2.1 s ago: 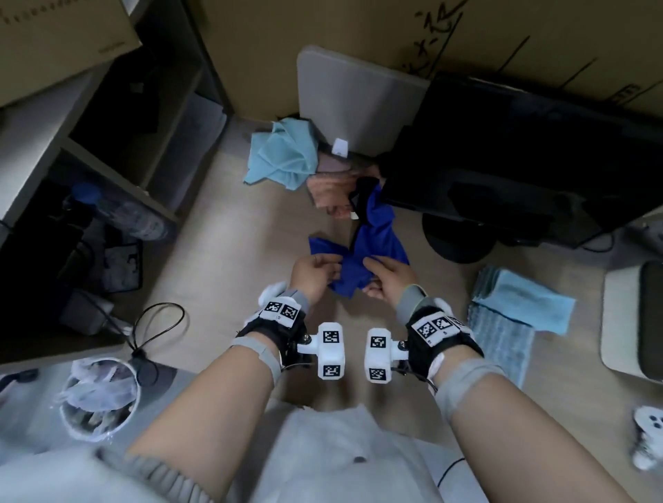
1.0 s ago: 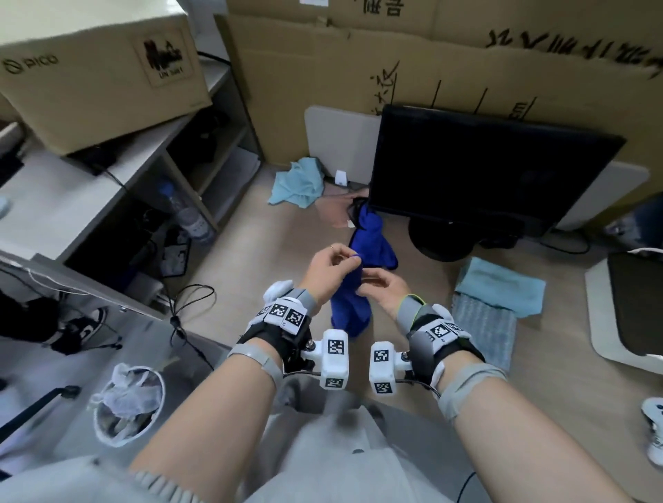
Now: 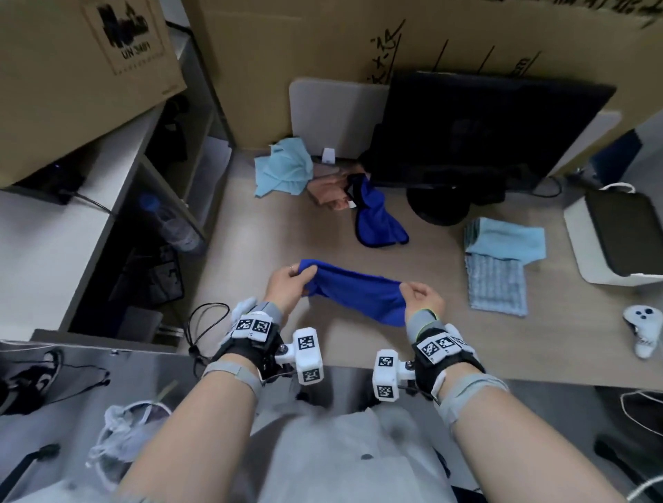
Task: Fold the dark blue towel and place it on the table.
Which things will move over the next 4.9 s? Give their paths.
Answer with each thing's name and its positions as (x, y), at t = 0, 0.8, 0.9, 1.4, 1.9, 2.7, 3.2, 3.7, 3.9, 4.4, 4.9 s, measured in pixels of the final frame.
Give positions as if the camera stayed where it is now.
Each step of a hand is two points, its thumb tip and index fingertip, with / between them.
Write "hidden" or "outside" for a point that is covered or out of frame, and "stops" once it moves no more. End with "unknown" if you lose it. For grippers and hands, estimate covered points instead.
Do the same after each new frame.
plain dark blue towel: (355, 291) (358, 307) (364, 302) (388, 128) (361, 275) (359, 281) (350, 278) (349, 274) stops
left hand: (312, 268)/(317, 272) (316, 301)/(317, 308) (316, 289)/(317, 296) (315, 103)/(324, 108) (310, 295)/(312, 297) (306, 285)/(310, 294) (295, 263)/(299, 271) (297, 251)/(297, 258) (297, 248)/(298, 256) (295, 248)/(295, 254) (309, 276)/(292, 278)
right hand: (402, 286)/(404, 287) (420, 322)/(418, 329) (423, 302)/(422, 306) (502, 113)/(496, 113) (421, 288)/(420, 292) (408, 271)/(407, 276) (396, 252)/(397, 260) (398, 241)/(401, 253) (396, 241)/(398, 248) (401, 244)/(402, 250) (383, 252)/(413, 268)

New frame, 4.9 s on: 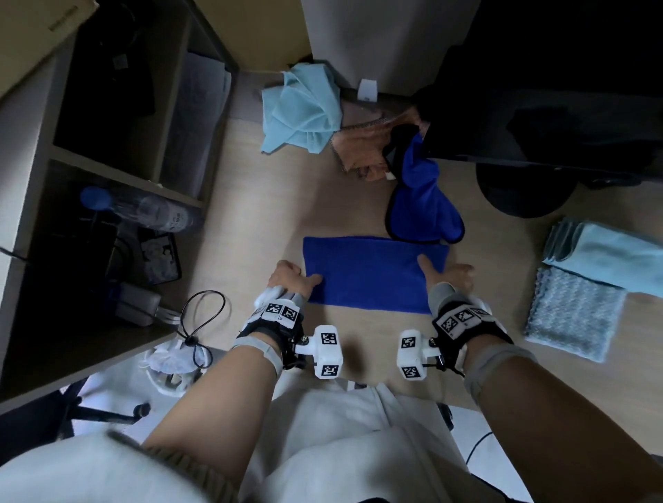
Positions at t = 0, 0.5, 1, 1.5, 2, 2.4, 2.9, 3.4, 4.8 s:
plain dark blue towel: (373, 273) (385, 288) (408, 322) (417, 330) (374, 321) (377, 320) (386, 323) (383, 327) (538, 332)
left hand: (320, 276)/(300, 275) (329, 290)/(319, 297) (333, 338)/(334, 331) (343, 345)/(343, 337) (342, 315)/(345, 320) (348, 313)/(350, 310) (338, 347)/(348, 337) (359, 324)/(358, 309) (511, 299)/(515, 327)
right hand: (420, 255)/(457, 275) (430, 288)/(443, 289) (474, 310)/(479, 318) (495, 319)/(500, 320) (387, 305)/(403, 301) (404, 316)/(401, 313) (386, 340)/(405, 358) (404, 326)/(418, 347) (565, 300)/(547, 297)

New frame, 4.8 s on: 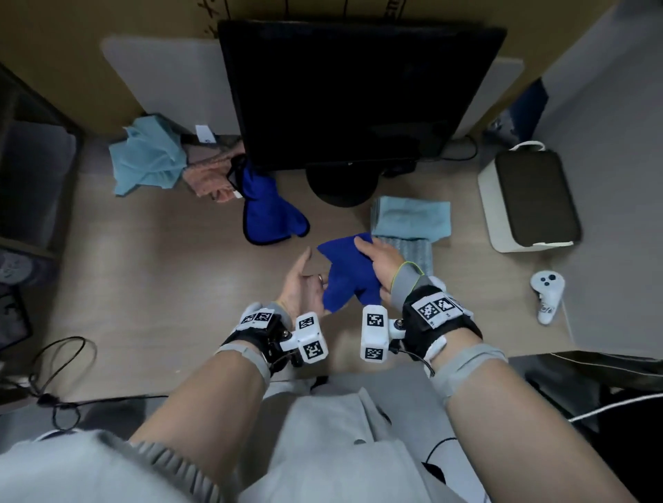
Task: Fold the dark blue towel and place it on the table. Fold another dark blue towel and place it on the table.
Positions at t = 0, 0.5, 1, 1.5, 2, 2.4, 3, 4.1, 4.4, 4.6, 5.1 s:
plain dark blue towel: (349, 271) (375, 272) (407, 279) (405, 275) (398, 271) (400, 270) (402, 269) (412, 264) stops
left hand: (321, 250)/(342, 277) (363, 250)/(378, 257) (402, 259)/(407, 259) (398, 255)/(397, 255) (393, 269)/(381, 253) (387, 276)/(372, 263) (387, 288)/(387, 287) (322, 268)/(325, 267) (253, 259)/(258, 253) (237, 251)/(241, 236) (272, 233)/(274, 229)
right hand: (353, 239)/(348, 243) (393, 235)/(389, 237) (424, 251)/(415, 267) (430, 255)/(424, 262) (421, 253)/(419, 261) (424, 258)/(428, 260) (425, 277)/(423, 275) (357, 255)/(356, 262) (305, 231)/(305, 233) (287, 233)/(284, 223) (287, 233)/(285, 224)

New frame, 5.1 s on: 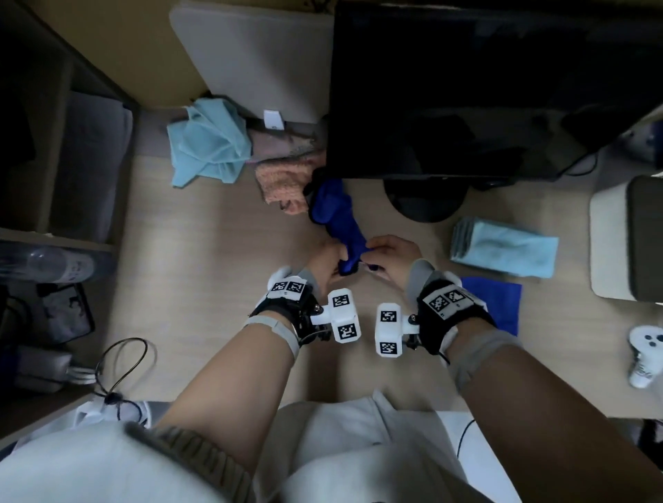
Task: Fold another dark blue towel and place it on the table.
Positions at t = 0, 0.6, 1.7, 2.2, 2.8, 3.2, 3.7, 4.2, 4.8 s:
dark blue towel with black trim and gray back: (340, 220) (400, 267) (295, 276) (292, 292) (286, 213) (285, 330) (291, 335) (277, 298) (264, 289)
left hand: (343, 254)/(347, 250) (389, 272)/(389, 262) (211, 288)/(224, 266) (187, 284)/(189, 275) (134, 220)/(145, 203) (192, 333)/(198, 344) (193, 309)/(197, 305) (217, 273)/(220, 279) (199, 260)/(207, 264)
right hand: (364, 261)/(364, 251) (440, 284)/(434, 279) (345, 275)/(342, 274) (383, 287)/(379, 288) (402, 242)/(391, 244) (364, 351)/(355, 355) (366, 305)/(358, 311) (338, 285)/(332, 293) (314, 270)/(305, 275)

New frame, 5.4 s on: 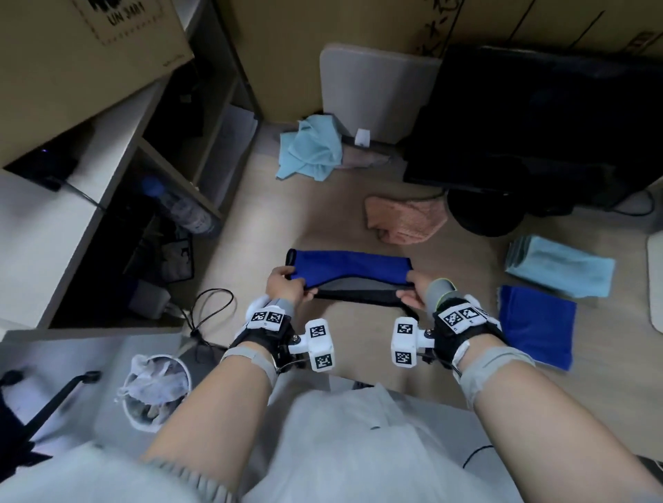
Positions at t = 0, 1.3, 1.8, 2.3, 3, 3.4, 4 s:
dark blue towel with black trim and gray back: (352, 273) (346, 264) (348, 273) (349, 278) (381, 282) (356, 279) (354, 273)
left hand: (298, 283)/(295, 270) (294, 281)/(289, 272) (297, 297)/(291, 286) (300, 298)/(285, 283) (323, 275)/(321, 274) (322, 274)/(324, 281) (324, 272)/(319, 273)
right hand: (408, 274)/(405, 281) (397, 291)/(399, 293) (401, 295)/(410, 295) (403, 292)/(422, 296) (424, 278)/(437, 279) (368, 271)/(381, 258) (336, 268)/(343, 269)

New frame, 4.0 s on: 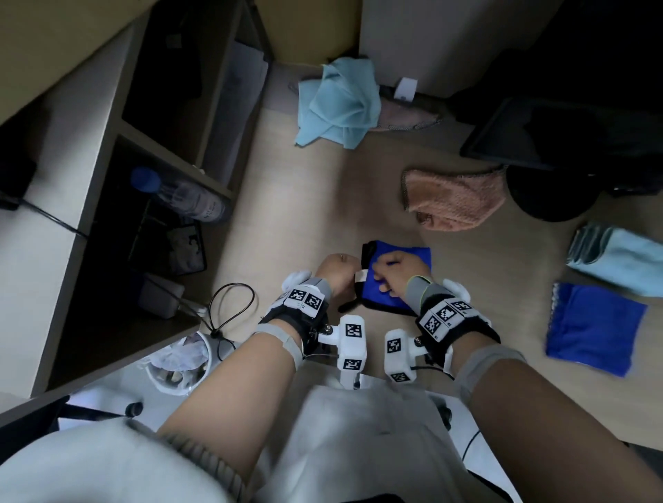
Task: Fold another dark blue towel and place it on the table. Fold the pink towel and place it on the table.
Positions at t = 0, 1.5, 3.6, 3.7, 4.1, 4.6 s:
dark blue towel with black trim and gray back: (396, 276) (545, 345) (606, 322) stops
pink towel: (453, 199) (453, 199) hidden (446, 202) (425, 248) (453, 270)
left hand: (357, 269)/(353, 273) (560, 329)/(546, 322) (374, 241)/(370, 240) (371, 239)/(369, 238) (425, 239)/(425, 227) (479, 273)/(483, 248)
right hand: (372, 265)/(378, 262) (583, 329)/(568, 338) unknown

